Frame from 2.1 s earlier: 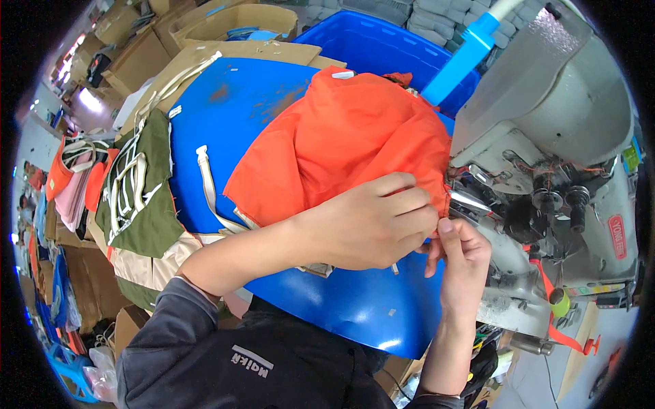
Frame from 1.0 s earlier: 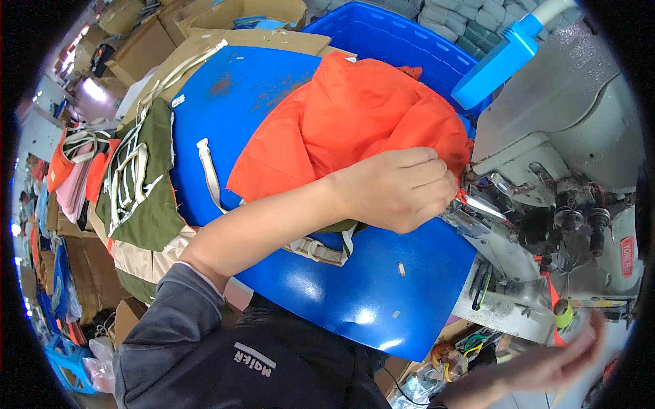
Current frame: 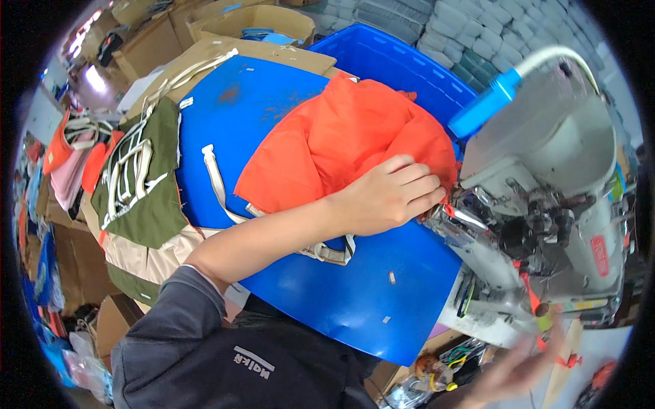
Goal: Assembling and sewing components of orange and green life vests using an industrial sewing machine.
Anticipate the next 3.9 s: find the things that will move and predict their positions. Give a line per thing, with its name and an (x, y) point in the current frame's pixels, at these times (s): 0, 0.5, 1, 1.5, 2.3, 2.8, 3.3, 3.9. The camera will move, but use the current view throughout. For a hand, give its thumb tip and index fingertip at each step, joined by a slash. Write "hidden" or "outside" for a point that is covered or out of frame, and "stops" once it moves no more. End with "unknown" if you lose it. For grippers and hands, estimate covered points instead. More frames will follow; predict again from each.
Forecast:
orange and green vest with cream straps: (346, 138) (365, 141) (353, 187) (356, 184) (369, 127) (377, 120) stops
orange, green and beige vest panel: (141, 194) (141, 194) (141, 194) (141, 194) (141, 194) (142, 244) (51, 227) (121, 180)
left hand: (412, 212)/(438, 188) (372, 154)/(381, 130) (445, 126)/(409, 95) (445, 118)/(413, 90) (366, 199)/(385, 165) (195, 308)/(169, 269) (43, 153)/(32, 157) (153, 206)/(147, 185)
right hand: (532, 335)/(560, 315) (382, 185)/(404, 171) (392, 224)/(390, 216) (388, 233)/(386, 223) (368, 282)/(368, 253) (338, 321)/(333, 285) (361, 367)/(356, 333) (361, 370)/(352, 349)

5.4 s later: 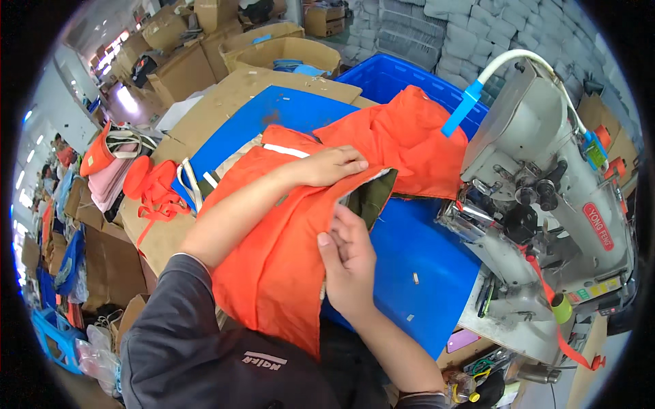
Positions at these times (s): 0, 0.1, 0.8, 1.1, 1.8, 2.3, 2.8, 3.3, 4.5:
orange, green and beige vest panel: (287, 240) (283, 239) (260, 214) (310, 193) (330, 236) (324, 234) (329, 241) (332, 236) (328, 231)
left hand: (365, 167)/(365, 163) (357, 172)/(358, 167) (190, 106)/(197, 110) (344, 31)/(341, 28) (409, 180)/(410, 170) (404, 249)/(420, 240) (405, 238)/(398, 229) (410, 243)/(410, 231) (413, 238)/(415, 217)
right hand: (324, 236)/(336, 207) (318, 230)/(321, 204) (313, 247)/(307, 237) (351, 291)/(350, 277) (421, 224)/(426, 214) (431, 230)/(429, 213) (434, 226)/(431, 209) (419, 238)/(426, 231) (406, 247)/(417, 246)

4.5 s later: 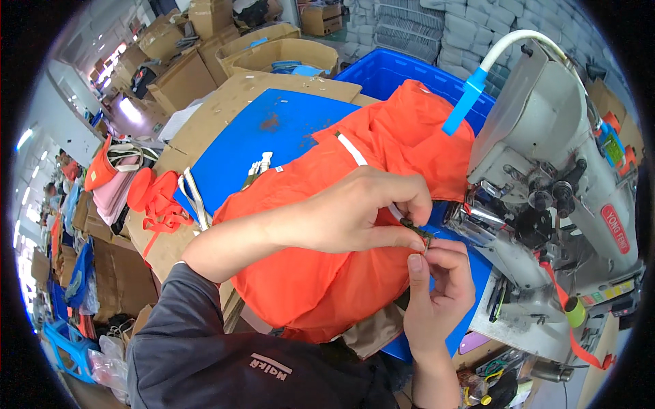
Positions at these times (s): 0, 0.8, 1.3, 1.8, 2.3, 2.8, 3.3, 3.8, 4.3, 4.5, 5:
orange, green and beige vest panel: (317, 251) (318, 251) (332, 247) (334, 245) (321, 221) (254, 114) (188, 53) (335, 238) (333, 248) (329, 244) (338, 248)
left hand: (416, 248)/(417, 226) (407, 247)/(413, 239) (438, 249)/(447, 242) (434, 251)/(446, 231) (341, 185)/(309, 131) outside/(208, 0) outside (351, 280)/(352, 263) (368, 168)/(373, 159) (296, 154)/(314, 126) (426, 184)/(419, 180)
right hand: (410, 256)/(422, 255) (414, 256)/(426, 257) (436, 256)/(445, 257) (438, 254)/(447, 253) (440, 214)/(443, 215) (372, 207)/(406, 164) (377, 228)/(374, 208) (408, 254)/(406, 242) (420, 265)/(425, 247) (415, 251)/(420, 237) (405, 250)/(419, 230)

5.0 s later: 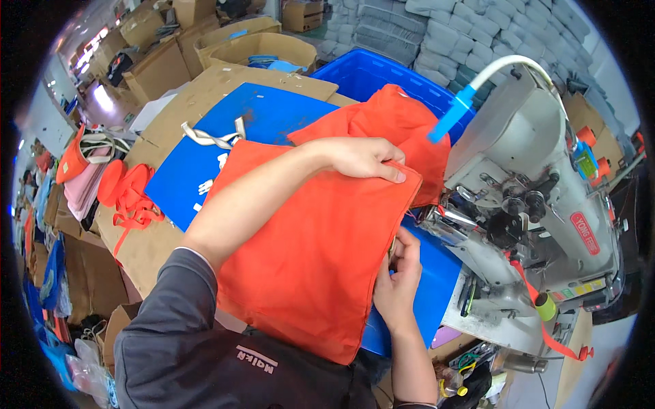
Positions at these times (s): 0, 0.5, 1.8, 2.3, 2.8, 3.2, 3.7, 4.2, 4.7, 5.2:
orange, green and beige vest panel: (312, 245) (326, 257) (307, 253) (303, 254) (320, 254) (325, 251) (326, 250) (327, 249) (326, 248) (325, 253)
left hand: (400, 185)/(393, 181) (405, 235)/(398, 224) (399, 246)/(390, 238) (403, 245)/(404, 236) (421, 231)/(420, 227) (436, 220)/(429, 221) (434, 215)/(428, 220) (433, 207)/(431, 211) (436, 205)/(435, 207) (430, 194)/(431, 199)
right hand: (379, 248)/(392, 229) (428, 252)/(446, 236) (420, 241)/(415, 241) (409, 246)/(414, 247) (422, 242)/(425, 244) (437, 230)/(433, 231) (444, 224)/(438, 226) (444, 218)/(438, 222) (610, 299)/(616, 290) (516, 273)/(519, 263)

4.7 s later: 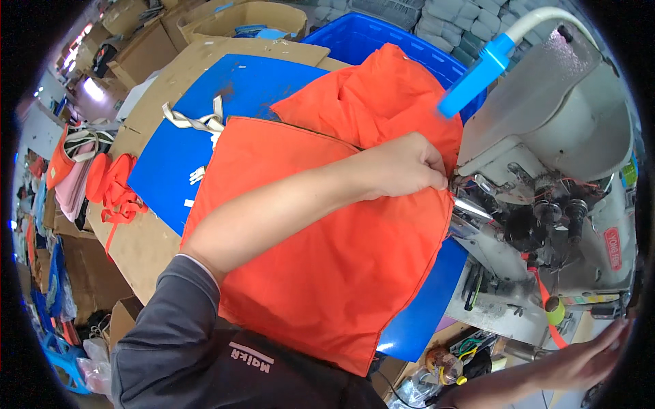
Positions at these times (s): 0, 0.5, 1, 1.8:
orange, green and beige vest panel: (315, 235) (313, 242) (314, 243) (314, 256)
left hand: (442, 187)/(441, 188) (435, 173)/(437, 178) (422, 166)/(429, 133) (409, 247)/(416, 230)

